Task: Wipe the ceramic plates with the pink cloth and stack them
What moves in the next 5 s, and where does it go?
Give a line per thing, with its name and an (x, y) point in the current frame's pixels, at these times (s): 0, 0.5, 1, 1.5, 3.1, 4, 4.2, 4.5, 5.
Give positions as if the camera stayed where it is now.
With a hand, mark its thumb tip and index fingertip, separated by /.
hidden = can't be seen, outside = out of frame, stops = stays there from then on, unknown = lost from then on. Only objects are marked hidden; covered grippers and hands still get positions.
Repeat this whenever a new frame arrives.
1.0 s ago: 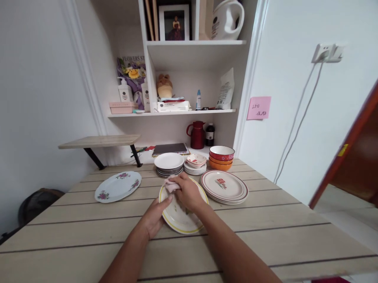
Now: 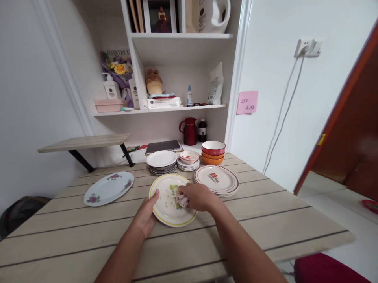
pink cloth: (183, 200) (162, 187) (185, 201) (187, 187) (189, 197) (174, 181) (184, 189) (167, 206) (184, 187)
left hand: (163, 191)/(169, 190) (152, 187)/(166, 184) (150, 186)/(167, 184) (157, 189)/(166, 187) (157, 189)/(164, 188) (159, 188)/(170, 188) (159, 189)/(168, 189) stops
right hand: (189, 205)/(181, 197) (166, 190)/(158, 182) (190, 206)/(186, 203) (191, 192)/(188, 187) (195, 200)/(188, 198) (181, 186)/(174, 183) (190, 192)/(184, 190) (175, 207)/(163, 203) (189, 192)/(184, 190)

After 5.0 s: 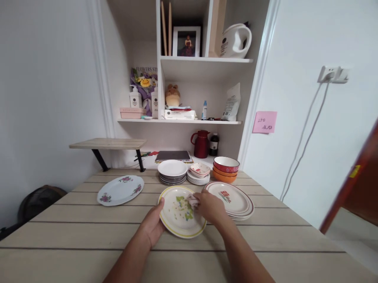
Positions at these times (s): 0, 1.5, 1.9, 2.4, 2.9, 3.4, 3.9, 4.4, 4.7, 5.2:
yellow-rimmed plate with green pattern: (182, 211) (186, 214) (188, 215) (189, 216) (180, 206) (186, 212) (179, 206) (186, 213) (184, 213) (183, 211)
pink cloth: (193, 200) (185, 191) (190, 190) (173, 201) (190, 215) (176, 191) (189, 207) (175, 198) (180, 210) (180, 218)
left hand: (168, 200)/(175, 199) (172, 200)/(179, 200) (175, 201)/(181, 202) (170, 197)/(180, 200) (167, 198)/(173, 198) (173, 200)/(179, 200) (164, 196)/(172, 196) (173, 199)/(179, 200) (170, 198)/(177, 199) (167, 197)/(175, 197)
right hand: (199, 206)/(193, 203) (192, 197)/(187, 190) (196, 197)/(190, 189) (179, 211)/(168, 209) (197, 217)/(187, 213) (180, 202)/(171, 191) (195, 212)/(187, 206) (181, 210)/(172, 202) (190, 221)/(179, 216) (188, 226)/(175, 218)

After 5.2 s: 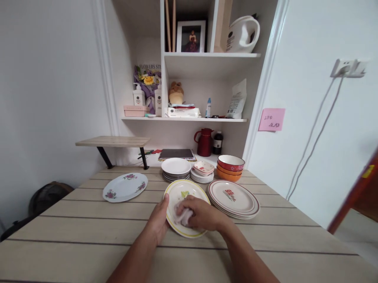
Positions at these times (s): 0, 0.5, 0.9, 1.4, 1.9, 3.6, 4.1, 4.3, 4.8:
yellow-rimmed plate with green pattern: (187, 208) (192, 212) (188, 211) (192, 213) (191, 215) (195, 215) (193, 213) (190, 211) (187, 205)
pink cloth: (184, 215) (195, 194) (183, 211) (192, 197) (180, 210) (187, 189) (195, 190) (198, 205) (191, 222)
left hand: (171, 194)/(179, 195) (173, 195)/(182, 196) (171, 194)/(180, 195) (173, 196)/(181, 197) (173, 196)/(180, 196) (177, 201)/(182, 202) (178, 198)/(183, 204) (176, 198)/(182, 201) (174, 199)/(179, 198)
right hand: (192, 223)/(179, 215) (198, 200)/(192, 193) (189, 218)/(179, 210) (197, 203)/(190, 195) (187, 216)/(175, 209) (191, 196)/(181, 187) (200, 194)/(194, 187) (203, 206)/(197, 201) (198, 229)/(188, 220)

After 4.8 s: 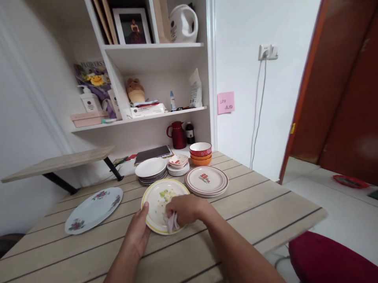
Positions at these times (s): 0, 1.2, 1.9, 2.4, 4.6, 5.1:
pink cloth: (172, 221) (171, 193) (172, 193) (157, 213) hidden hidden
right hand: (179, 225)/(169, 220) (175, 198)/(173, 188) (176, 200)/(171, 190) (162, 214)/(156, 211) unknown

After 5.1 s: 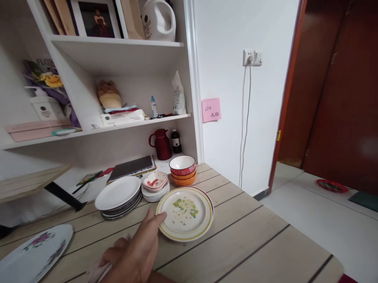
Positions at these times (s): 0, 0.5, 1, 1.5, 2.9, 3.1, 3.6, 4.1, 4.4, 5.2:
pink cloth: hidden (95, 282) (107, 266) (119, 239) (131, 233) (128, 240) (116, 254) (124, 230) (76, 274) (111, 229)
white plate with pink flowers: (32, 255) (32, 255) (32, 270) (62, 280) (128, 254) (127, 248) (134, 256) stops

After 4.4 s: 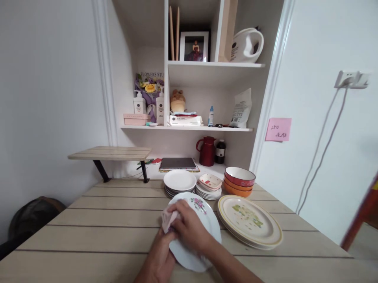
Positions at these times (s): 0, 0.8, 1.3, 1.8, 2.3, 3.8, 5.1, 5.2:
pink cloth: (169, 219) (185, 201) (181, 201) (198, 246) (184, 208) (174, 221) (184, 200) (179, 202)
white plate with pink flowers: (193, 231) (195, 228) (196, 230) (185, 226) (191, 228) (190, 232) (194, 236) (194, 237)
left hand: (183, 229)/(179, 212) (185, 232)/(179, 213) (184, 231)/(178, 216) (173, 223)/(172, 214) (173, 218)/(178, 214) (167, 218)/(179, 215) (161, 218)/(178, 215) (161, 218)/(178, 214)
right hand: (180, 223)/(170, 213) (190, 208)/(181, 198) (190, 207)/(180, 197) (206, 255)/(198, 246) (193, 214)/(185, 207) (187, 239)/(174, 229) (184, 210)/(181, 209) (181, 216)/(176, 215)

